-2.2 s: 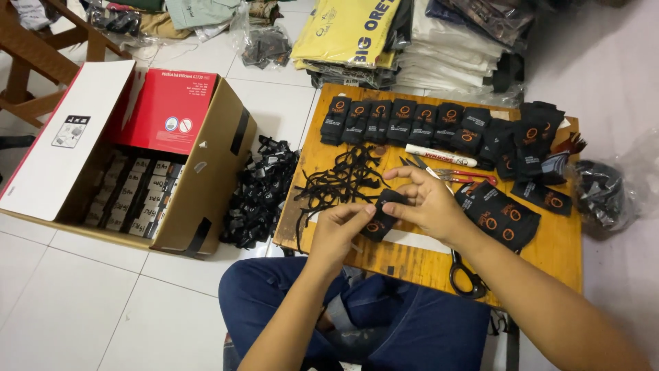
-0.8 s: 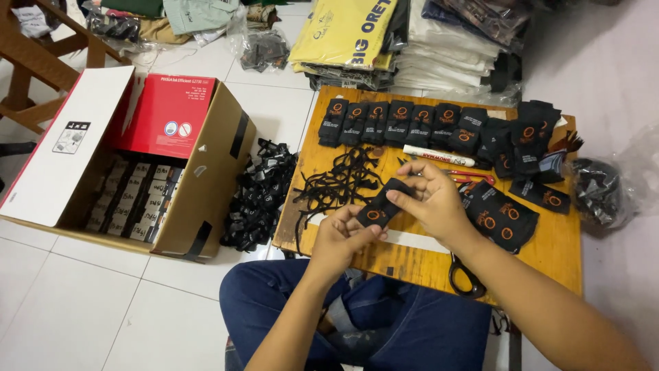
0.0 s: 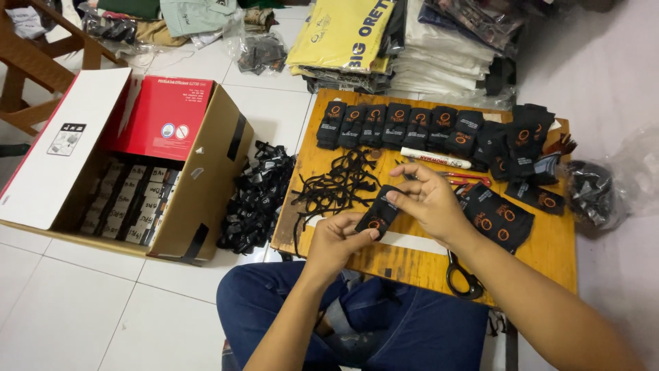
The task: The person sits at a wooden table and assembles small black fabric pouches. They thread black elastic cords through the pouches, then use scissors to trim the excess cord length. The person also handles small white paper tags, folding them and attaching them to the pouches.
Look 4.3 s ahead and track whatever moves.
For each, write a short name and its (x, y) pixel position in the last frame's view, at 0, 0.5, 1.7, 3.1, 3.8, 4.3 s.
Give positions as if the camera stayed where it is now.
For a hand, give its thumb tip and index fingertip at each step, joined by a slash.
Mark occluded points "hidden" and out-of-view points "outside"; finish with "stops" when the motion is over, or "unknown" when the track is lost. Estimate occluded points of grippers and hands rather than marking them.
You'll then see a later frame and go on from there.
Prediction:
black fabric label with orange logo: (380, 213) (378, 220) (468, 129) stops
black fabric label with orange logo: hidden hidden hidden (403, 185) (351, 183) (379, 201)
left hand: (378, 235)/(374, 219) (374, 222)/(370, 214) (373, 226)/(374, 216) (401, 198)/(397, 187) (350, 188)/(354, 179) (373, 206)/(378, 203)
right hand: (387, 197)/(390, 171) (380, 207)/(380, 182) (465, 139)/(468, 134) (404, 187)/(402, 182) (412, 172)/(407, 166) (392, 199)/(387, 193)

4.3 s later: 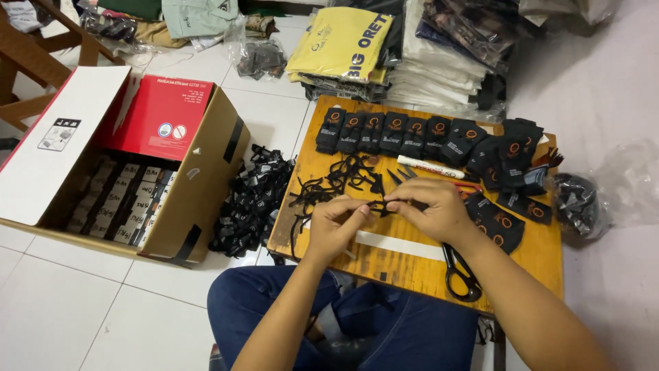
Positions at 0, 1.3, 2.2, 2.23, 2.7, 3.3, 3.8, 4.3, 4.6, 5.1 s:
black fabric label with orange logo: (377, 205) (365, 217) (360, 212) (360, 213) (364, 216) stops
large black scissors: (450, 253) (450, 253) (409, 323) (413, 322) (408, 320) stops
left hand: (371, 211)/(375, 208) (367, 213)/(367, 202) (359, 217)/(357, 192) (359, 218)/(358, 192) (363, 221)/(362, 196) (366, 222)/(365, 199) stops
right hand: (390, 204)/(386, 198) (467, 282)/(461, 242) outside/(424, 334) outside/(426, 335) outside/(426, 332) outside/(425, 328) stops

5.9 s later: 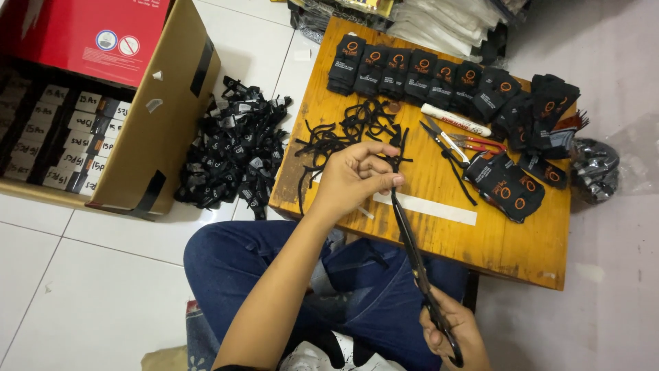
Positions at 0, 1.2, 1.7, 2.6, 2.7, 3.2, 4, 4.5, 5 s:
black fabric label with orange logo: (395, 171) (395, 174) (395, 175) (403, 180) (404, 182) (399, 188) stops
left hand: (397, 180)/(395, 153) (398, 183)/(397, 154) (400, 184)/(397, 154) (398, 193)/(407, 155) (397, 194)/(409, 159) (395, 207)/(410, 165) (398, 213)/(415, 172) (399, 220)/(419, 179) (400, 217)/(417, 166)

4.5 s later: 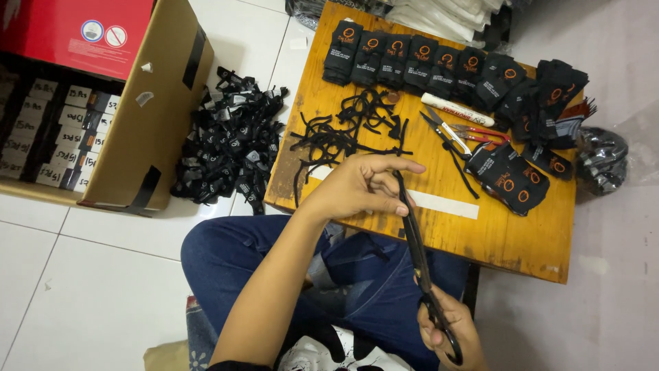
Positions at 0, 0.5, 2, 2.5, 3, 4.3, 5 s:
left hand: (400, 215)/(421, 172) (402, 212)/(419, 158) (400, 213)/(418, 172) (400, 215)/(418, 180) (401, 216)/(419, 180) (403, 233)/(428, 169) (401, 238)/(429, 171)
right hand: (433, 332)/(417, 275) (433, 330)/(417, 273) (420, 328)/(417, 272) (428, 326)/(416, 275) stops

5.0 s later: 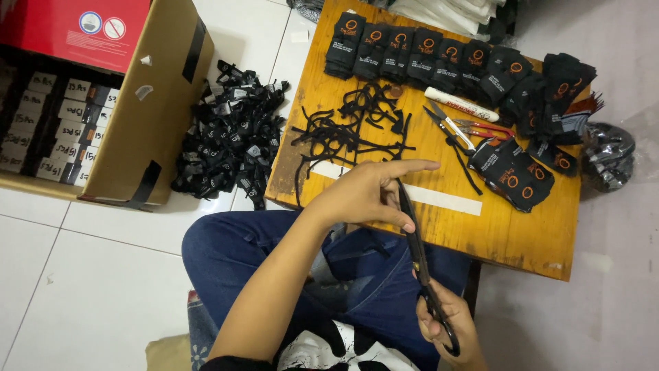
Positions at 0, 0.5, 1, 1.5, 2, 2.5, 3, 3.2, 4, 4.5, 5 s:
black fabric label with orange logo: (404, 199) (403, 187) (400, 188) (401, 192) (400, 192) (400, 196) (397, 198) (396, 201) (398, 184) stops
left hand: (404, 236)/(434, 167) (403, 212)/(428, 162) (402, 215)/(428, 162) (403, 221)/(433, 162) (404, 219)/(429, 168) (401, 222)/(429, 176) (397, 222)/(430, 182) (397, 226)/(432, 188) (398, 200)/(417, 159) stops

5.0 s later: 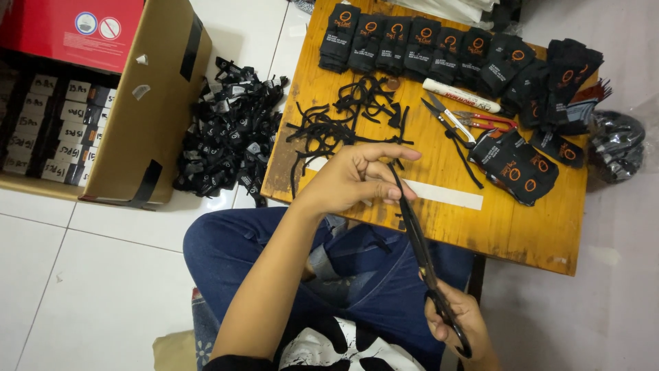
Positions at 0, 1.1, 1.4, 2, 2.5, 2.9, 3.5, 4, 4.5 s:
left hand: (394, 194)/(413, 157) (394, 201)/(413, 162) (394, 201)/(415, 161) (392, 203)/(416, 166) (394, 205)/(420, 167) (395, 207)/(420, 162) (396, 208)/(421, 163) (399, 211)/(423, 164) (396, 210)/(424, 169)
right hand: (432, 330)/(421, 273) (441, 329)/(420, 270) (435, 328)/(423, 270) (442, 331)/(418, 271) stops

